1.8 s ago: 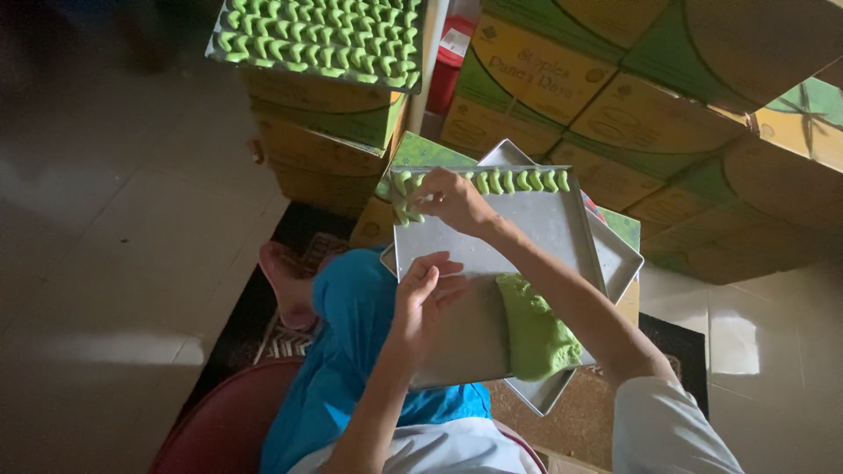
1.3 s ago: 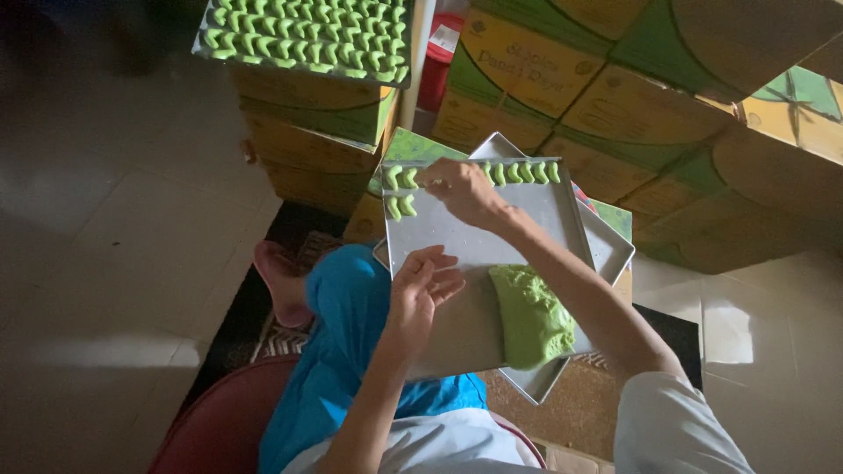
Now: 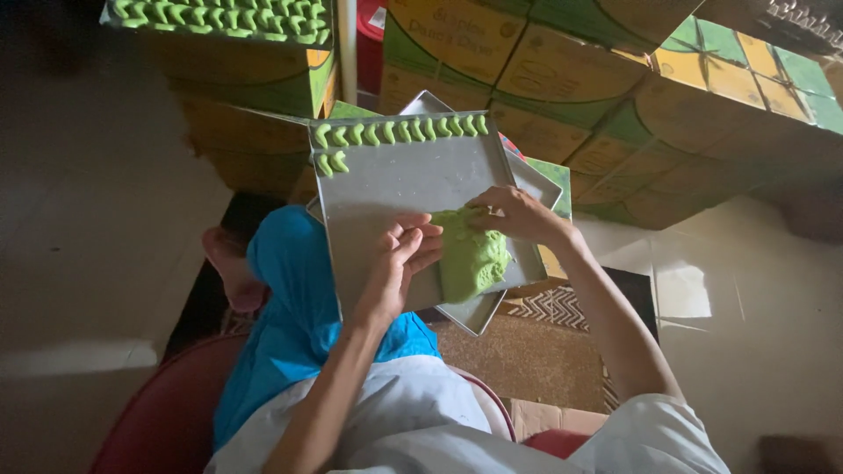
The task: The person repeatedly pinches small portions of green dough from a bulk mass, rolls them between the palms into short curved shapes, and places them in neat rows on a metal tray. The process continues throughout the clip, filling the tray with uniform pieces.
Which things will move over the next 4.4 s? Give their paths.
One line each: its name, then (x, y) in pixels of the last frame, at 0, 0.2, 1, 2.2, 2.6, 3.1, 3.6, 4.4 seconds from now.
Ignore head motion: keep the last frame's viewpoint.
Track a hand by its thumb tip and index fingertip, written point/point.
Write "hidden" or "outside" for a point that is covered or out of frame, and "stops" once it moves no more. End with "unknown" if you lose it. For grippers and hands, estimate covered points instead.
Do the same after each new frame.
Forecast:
left hand: (420, 232)/(427, 217) (414, 229)/(421, 215) (416, 229)/(423, 215) (426, 227)/(453, 229) (397, 215)/(452, 219) (401, 216)/(436, 193) (353, 208)/(407, 181) (383, 213)/(433, 188)
right hand: (467, 222)/(465, 203) (468, 219)/(469, 208) (491, 211)/(481, 200) (447, 237)/(436, 224) (437, 245)/(431, 225) (394, 309)/(385, 242) (397, 335)/(387, 259) (404, 309)/(401, 234)

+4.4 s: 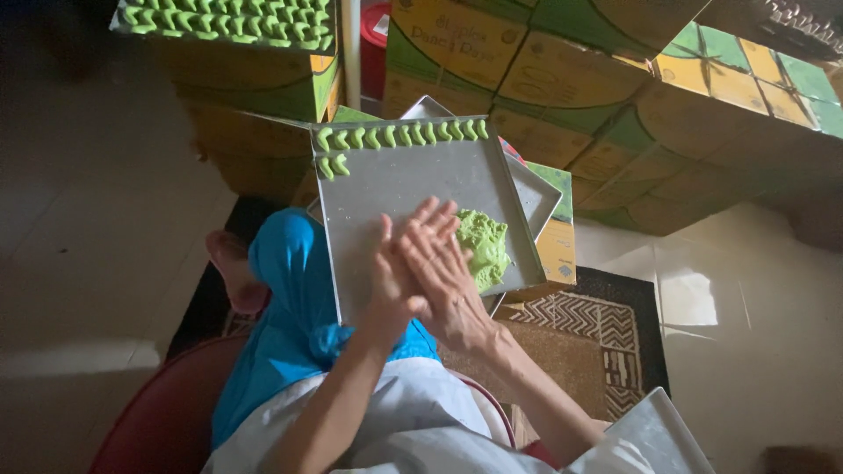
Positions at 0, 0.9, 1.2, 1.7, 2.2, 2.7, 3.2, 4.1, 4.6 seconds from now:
small green dough piece: hidden hidden hidden (403, 253) (435, 243) hidden hidden (447, 231) (437, 228)
left hand: (383, 216)/(433, 193) (350, 208)/(402, 184) (360, 210)/(411, 189) (359, 210)/(409, 186) (426, 222)/(444, 220) (446, 237)/(456, 237) (425, 230)/(433, 232) (446, 237)/(458, 231) (439, 237)/(459, 230)
right hand: (403, 311)/(400, 237) (402, 338)/(391, 264) (403, 330)/(388, 254) (425, 267)/(413, 227) (444, 241)/(439, 235) (447, 242)/(441, 233) (475, 227)/(469, 221) (450, 235)/(445, 227) (445, 243)/(442, 226)

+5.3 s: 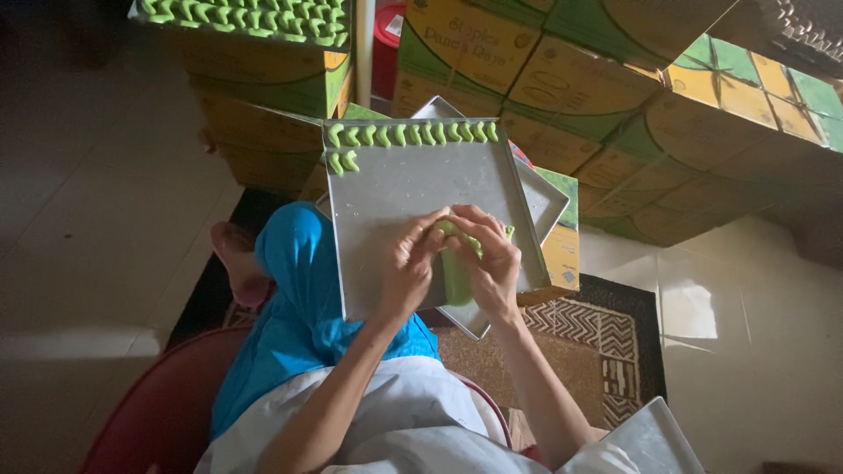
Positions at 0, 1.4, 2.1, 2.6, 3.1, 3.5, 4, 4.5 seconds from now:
small green dough piece: (445, 229) (377, 186) (361, 165) (369, 159) stops
left hand: (440, 230)/(449, 211) (403, 226)/(402, 201) (389, 235)/(397, 225) (390, 239)/(396, 227) (392, 239)/(394, 225) (387, 233)/(394, 223) (413, 240)/(420, 225) (450, 187)/(456, 171)
right hand: (450, 239)/(448, 219) (409, 184)/(408, 172) (379, 177)/(372, 168) (388, 170)/(372, 172) (393, 177)/(376, 184) (423, 201)/(421, 197) (477, 233)/(478, 219) (484, 225)/(472, 213)

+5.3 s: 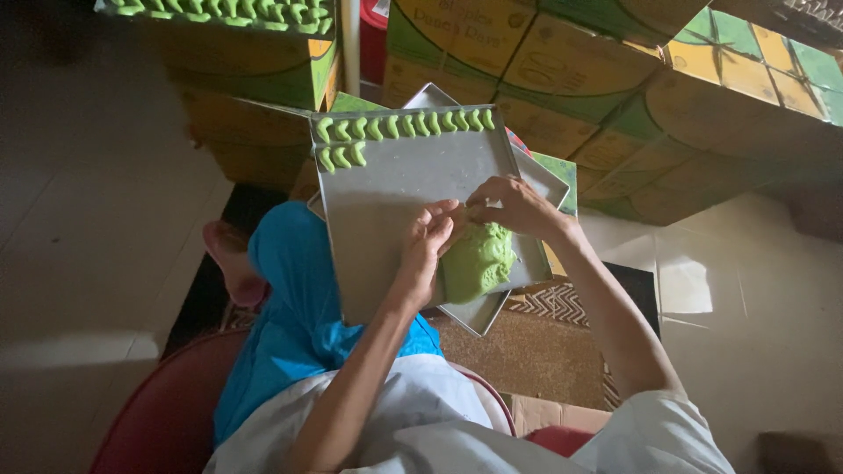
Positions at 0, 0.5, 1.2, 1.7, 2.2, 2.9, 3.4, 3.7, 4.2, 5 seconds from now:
small green dough piece: hidden (494, 197) hidden hidden (410, 241) hidden hidden hidden hidden hidden
left hand: (452, 219)/(455, 201) (442, 211)/(447, 196) (375, 195)/(414, 170) (392, 201)/(431, 177) (379, 194)/(418, 177) (406, 197)/(445, 179) (386, 196)/(428, 174) (379, 197)/(427, 176) (377, 194)/(424, 174) (376, 194)/(420, 172)
right hand: (466, 216)/(467, 203) (491, 196)/(489, 185) (416, 286)/(403, 242) (416, 302)/(401, 227) (476, 244)/(475, 228) (431, 249)/(430, 239) (417, 292)/(398, 229) (425, 290)/(404, 237) (423, 310)/(401, 255) (428, 309)/(403, 250)

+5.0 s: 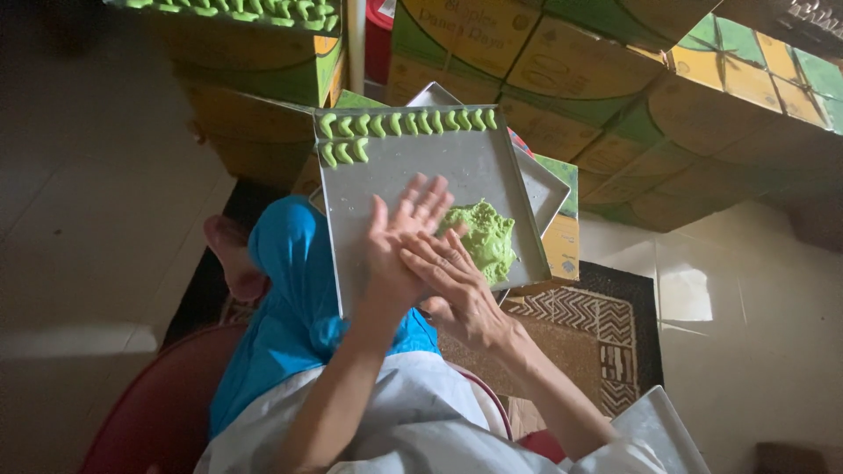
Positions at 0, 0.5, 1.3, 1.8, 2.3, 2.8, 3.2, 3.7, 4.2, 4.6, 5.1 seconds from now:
small green dough piece: hidden hidden (425, 239) (440, 218) (422, 213) (410, 179) (394, 169) (393, 173) (368, 167) stops
left hand: (376, 195)/(421, 173) (368, 192)/(417, 171) (394, 195)/(433, 178) (434, 214)/(441, 223) (420, 213)/(428, 219) (398, 229)/(416, 216) (396, 232)/(412, 221) (397, 232)/(410, 221) (398, 227)/(410, 216) (401, 232)/(409, 216) (395, 231)/(398, 218)
right hand: (425, 311)/(401, 252) (433, 316)/(402, 259) (439, 241)/(436, 225) (451, 216)/(446, 203) (443, 217)/(434, 199) (420, 181)/(421, 174) (401, 171)/(399, 166) (397, 173)/(393, 171) (455, 179)/(450, 165) (483, 227)/(477, 206) (425, 249)/(436, 228)

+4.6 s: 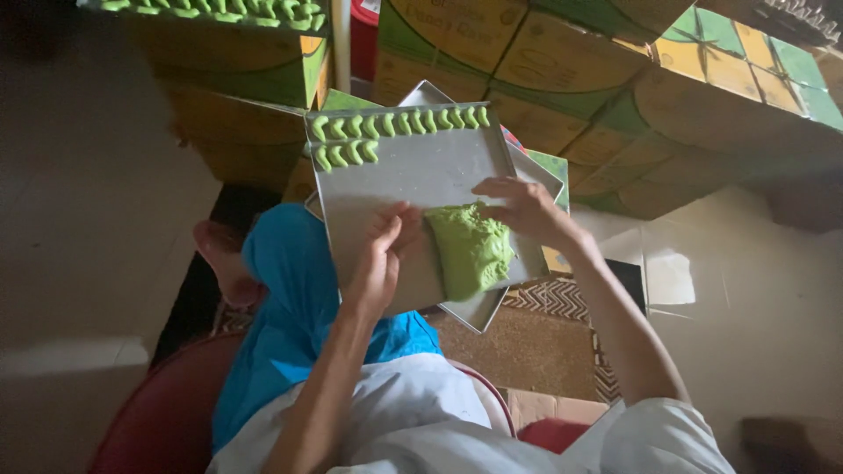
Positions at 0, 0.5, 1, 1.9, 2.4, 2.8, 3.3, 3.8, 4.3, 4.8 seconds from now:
left hand: (399, 219)/(405, 203) (393, 219)/(395, 206) (389, 219)/(389, 203) (394, 219)/(391, 204) (391, 212)/(387, 199) (394, 195)/(426, 184) (382, 188)/(434, 166) (379, 192)/(427, 168) (371, 191)/(419, 168) (390, 201)/(441, 179)
right hand: (479, 211)/(472, 191) (422, 236)/(432, 215) (426, 226)/(426, 218) (443, 213)/(435, 206) (464, 211)/(462, 201) (461, 229)/(448, 214) (423, 277)/(414, 243) (427, 320)/(408, 248) (433, 327)/(412, 263) (425, 325)/(413, 246)

